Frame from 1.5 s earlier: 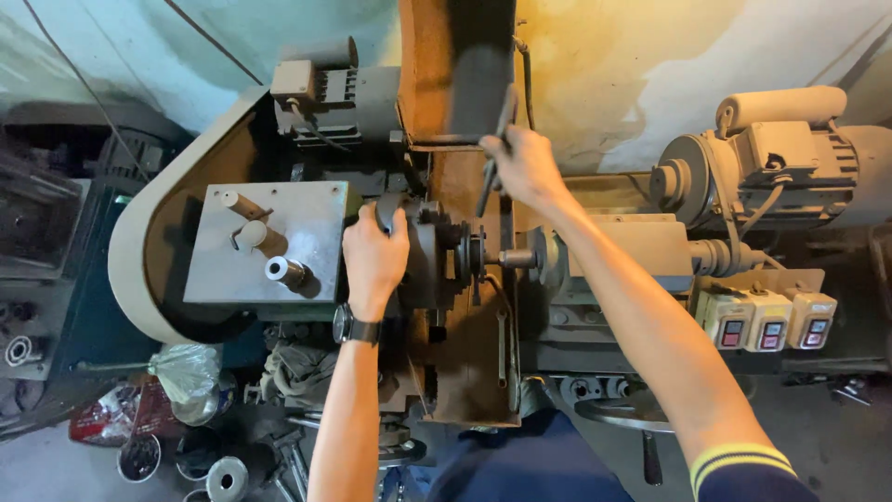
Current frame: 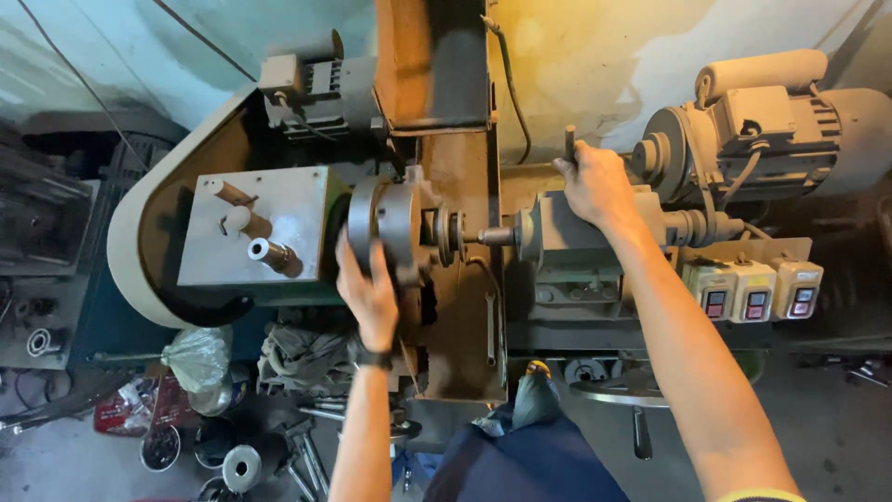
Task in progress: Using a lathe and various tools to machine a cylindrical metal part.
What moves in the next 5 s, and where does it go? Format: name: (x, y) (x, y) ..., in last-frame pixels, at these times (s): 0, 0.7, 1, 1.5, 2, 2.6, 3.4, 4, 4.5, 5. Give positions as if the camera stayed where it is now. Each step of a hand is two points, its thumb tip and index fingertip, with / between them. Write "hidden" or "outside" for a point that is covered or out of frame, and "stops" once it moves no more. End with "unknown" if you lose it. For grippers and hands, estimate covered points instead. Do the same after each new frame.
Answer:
T-handle chuck key: (571, 156) (570, 156) (571, 156) (571, 157) (566, 140) (464, 153) (588, 140) (600, 141) stops
round metal lathe chuck: (393, 231) (396, 230) (393, 241) (393, 238) (403, 239) (409, 241) (391, 239) (393, 228) (394, 238) (406, 239)
left hand: (378, 244)/(354, 229) (376, 206)/(355, 194) (405, 317)/(377, 302) (394, 304)/(363, 295) (387, 188)/(361, 187) (392, 188)/(365, 188) (399, 321)/(369, 306) (385, 265)/(354, 249) (375, 240)/(342, 224) (384, 214)/(354, 197)
right hand: (557, 160)/(570, 160) (557, 161)/(570, 161) (558, 161)/(570, 161) (557, 162)/(572, 163) (548, 141)/(550, 144) (449, 154)/(463, 167) (578, 149)/(592, 148) (587, 151)/(597, 150) stops

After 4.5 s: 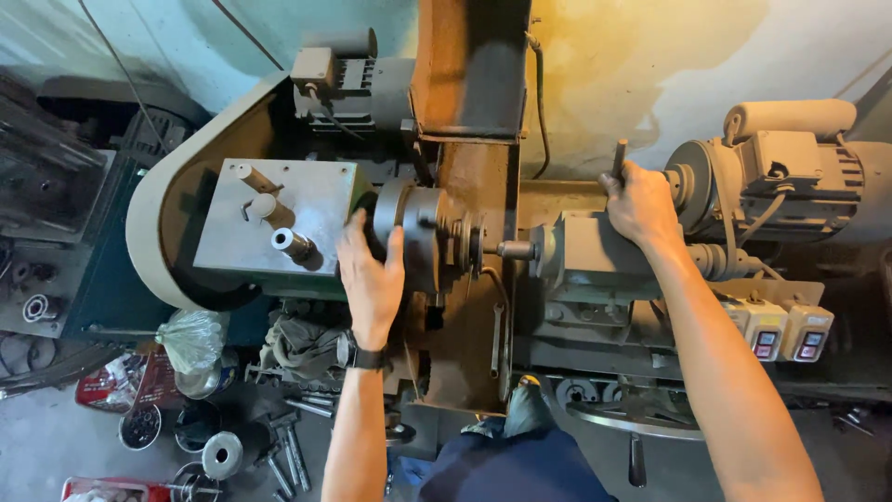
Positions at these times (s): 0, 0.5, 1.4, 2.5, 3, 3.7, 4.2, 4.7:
T-handle chuck key: (617, 169) (618, 175) (533, 148) (614, 167) (608, 172) hidden hidden hidden
round metal lathe chuck: (413, 240) (423, 242) (423, 247) (417, 230) (417, 236) (427, 234) stops
steel wrench: (496, 340) (496, 340) (496, 340) (496, 340) (496, 340) (496, 340) (496, 340) (483, 318)
left hand: (393, 239)/(363, 220) (405, 215)/(376, 194) (412, 195)/(386, 194) (407, 235)/(379, 215) (395, 242)/(373, 222) (419, 181)/(395, 190) (422, 179)/(394, 182) (416, 176)/(395, 182)
right hand: (603, 178)/(614, 178) (607, 182)/(616, 182) (529, 143)/(525, 150) (600, 170)/(616, 176) (593, 174)/(609, 179) (502, 353)/(488, 343) (492, 320)/(491, 321) (485, 322)/(499, 309)

